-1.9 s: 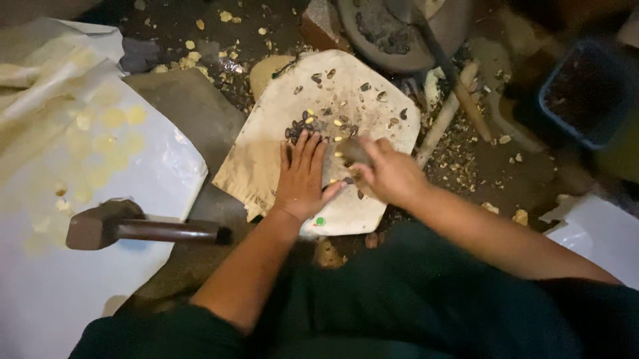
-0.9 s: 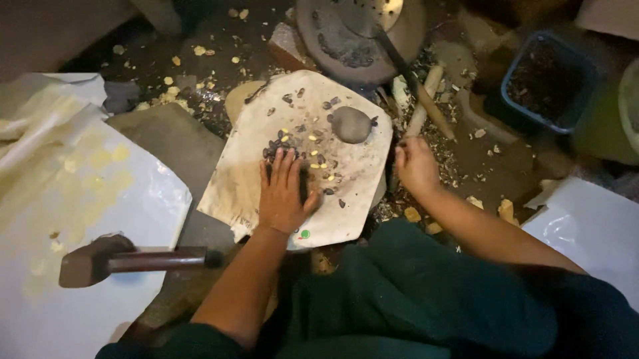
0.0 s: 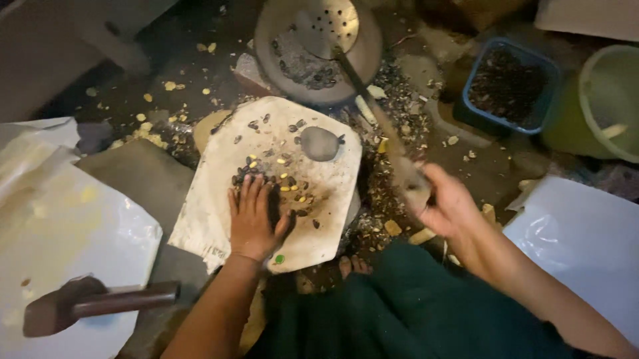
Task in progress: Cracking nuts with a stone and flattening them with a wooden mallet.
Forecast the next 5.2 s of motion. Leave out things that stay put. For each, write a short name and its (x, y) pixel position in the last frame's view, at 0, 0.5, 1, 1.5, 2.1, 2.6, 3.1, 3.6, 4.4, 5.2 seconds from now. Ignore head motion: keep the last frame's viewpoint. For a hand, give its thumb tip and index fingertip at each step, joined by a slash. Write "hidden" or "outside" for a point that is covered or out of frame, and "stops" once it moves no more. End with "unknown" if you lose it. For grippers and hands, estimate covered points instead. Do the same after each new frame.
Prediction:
thick wooden stick: (411, 182) (380, 189) (372, 186) (368, 183) (336, 185) (495, 198) (450, 180) stops
handful of yellow nut kernels: (285, 179) (285, 179) (285, 179) (285, 179) (285, 179) (285, 179) (285, 179) (285, 179) (226, 210) (260, 207)
left hand: (290, 214)/(271, 184) (288, 214)/(268, 181) (289, 212)/(266, 181) (291, 214)/(267, 184) (288, 211)/(271, 181) (239, 173)/(245, 159) (276, 189)/(277, 188) (265, 199)/(259, 195) (218, 194)/(234, 199) (254, 185)/(268, 194)
right hand: (413, 160)/(407, 168) (392, 187)/(386, 160) (384, 188)/(368, 164) (382, 186)/(365, 160) (354, 238)/(339, 180) (414, 220)/(422, 213) (366, 229)/(374, 228) (274, 175)/(275, 170) (258, 171)/(254, 170) (308, 198)/(307, 194)

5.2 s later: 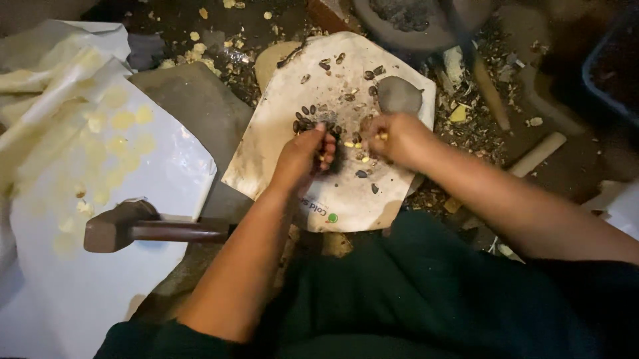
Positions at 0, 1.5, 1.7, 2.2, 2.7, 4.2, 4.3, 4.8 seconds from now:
dark brown mallet: (138, 228) (138, 228) (133, 232) (122, 243) (169, 181) (152, 171) (134, 163) (79, 164)
handful of yellow nut kernels: (323, 152) (288, 150) (95, 147) (56, 239) (94, 208) hidden hidden (91, 237)
left hand: (320, 125)/(332, 139) (286, 119)/(300, 130) (88, 110)/(115, 89) (73, 228)/(76, 221) (112, 200)/(116, 191) (110, 231)/(100, 229) (103, 243)/(99, 239) (107, 228)/(99, 226)
right hand: (374, 151)/(373, 146) (351, 172)/(351, 165) (338, 215)/(320, 198) (132, 263)/(144, 233) (170, 206)/(188, 184) (157, 198)/(176, 168) (135, 197)/(163, 161) (90, 203)/(112, 174)

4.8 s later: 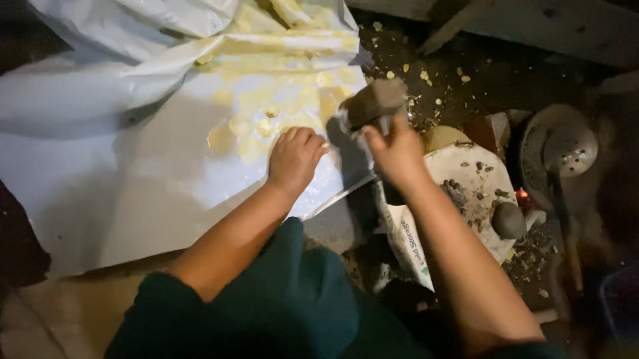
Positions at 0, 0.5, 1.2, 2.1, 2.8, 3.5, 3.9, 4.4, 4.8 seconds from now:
dark brown mallet: (373, 108) (357, 142) (355, 113) (337, 133) (359, 104) (317, 141) (358, 111) (307, 139) (296, 155)
handful of yellow nut kernels: (319, 147) (303, 149) (277, 154) hidden hidden (269, 158) (285, 159) (254, 155) (239, 167)
left hand: (325, 149)/(321, 143) (302, 154)/(296, 147) (286, 156)/(282, 148) (287, 161)/(287, 148) (292, 149)/(290, 123) (278, 158)/(273, 153) (293, 161)/(283, 158) (264, 154)/(255, 150) (245, 167)/(240, 162)
right hand: (359, 134)/(381, 131) (347, 163)/(365, 160) (349, 136)/(371, 130) (331, 155)/(350, 146) (345, 136)/(370, 144) (318, 166)/(337, 159) (350, 151)/(351, 157) (309, 163)/(328, 154) (300, 177)/(317, 165)

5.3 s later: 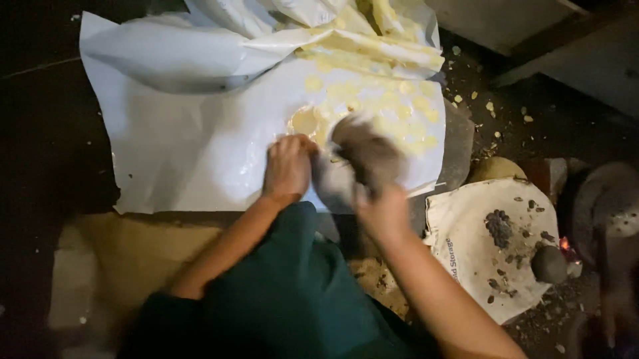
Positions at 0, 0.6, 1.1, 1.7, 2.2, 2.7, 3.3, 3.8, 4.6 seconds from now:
dark brown mallet: (369, 157) (368, 137) (358, 126) (328, 162) (337, 129) (302, 115) (367, 199) (401, 181) (491, 219)
handful of yellow nut kernels: (295, 155) (281, 158) hidden hidden hidden hidden hidden hidden hidden
left hand: (313, 152)/(315, 155) (288, 158)/(286, 147) (300, 168)/(291, 161) (268, 161)/(278, 151) (287, 160)/(276, 125) (250, 146)/(253, 128) (284, 132)/(283, 114) (365, 151)/(365, 106) (535, 287)/(538, 277)
right hand: (355, 187)/(365, 183) (355, 170)/(378, 163) (350, 168)/(361, 154) (329, 187)/(348, 176) (314, 152)/(305, 136) (307, 148)/(325, 135) (364, 224)/(383, 213) (389, 206)/(407, 199) (511, 323)/(523, 316)

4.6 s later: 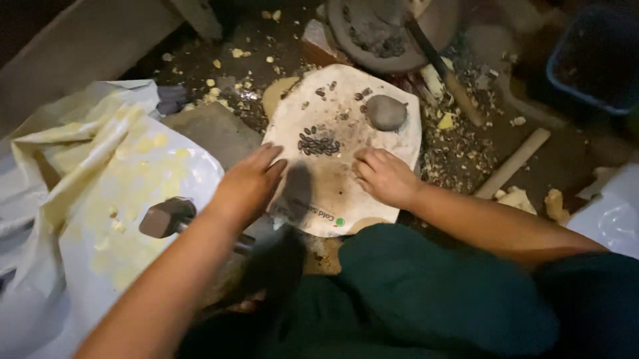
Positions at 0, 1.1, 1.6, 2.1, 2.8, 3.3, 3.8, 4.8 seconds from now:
round grey stone: (385, 113) (385, 113) (385, 113) (385, 113) (385, 113) (380, 123) (350, 163) (352, 147)
long-handled slotted ladle: (431, 55) (425, 56) (431, 39) (425, 35) (364, 41) (347, 62) stops
left hand: (280, 176)/(282, 160) (333, 150)/(333, 132) (329, 150)/(336, 139) (326, 153)/(327, 137) (323, 151)/(325, 143) (347, 161)/(341, 152) (317, 153)/(319, 143) (312, 154)/(315, 145)
right hand: (357, 179)/(355, 164) (464, 66)/(467, 59) (459, 99)/(457, 67) (464, 93)/(465, 62) (373, 71)/(369, 74) (382, 109)/(380, 103) (347, 168)/(341, 149) (351, 152)/(347, 128)

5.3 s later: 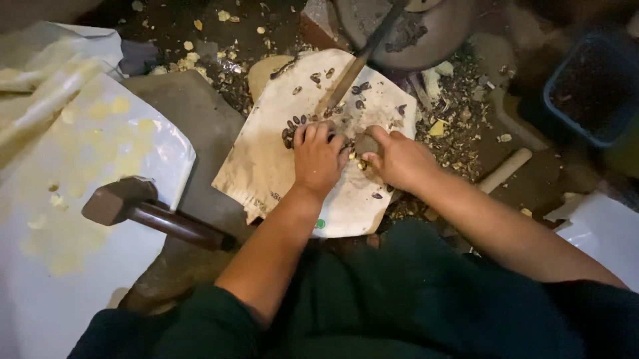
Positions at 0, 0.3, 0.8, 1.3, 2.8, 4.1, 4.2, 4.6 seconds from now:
round grey stone: (368, 146) (347, 147) (362, 146) (390, 139) (353, 113) (380, 127) (381, 124) (354, 112)
left hand: (348, 151)/(341, 140) (319, 140)/(313, 126) (306, 113)/(324, 93) (307, 120)/(310, 117) (339, 141)/(332, 105) (345, 125)/(342, 116) (329, 127)/(325, 118) (311, 136)/(310, 130)
right hand: (371, 159)/(370, 134) (350, 166)/(350, 143) (360, 170)/(355, 140) (389, 155)/(397, 132) (356, 123)/(358, 98) (380, 141)/(384, 115) (380, 139)/(383, 114) (359, 124)/(358, 95)

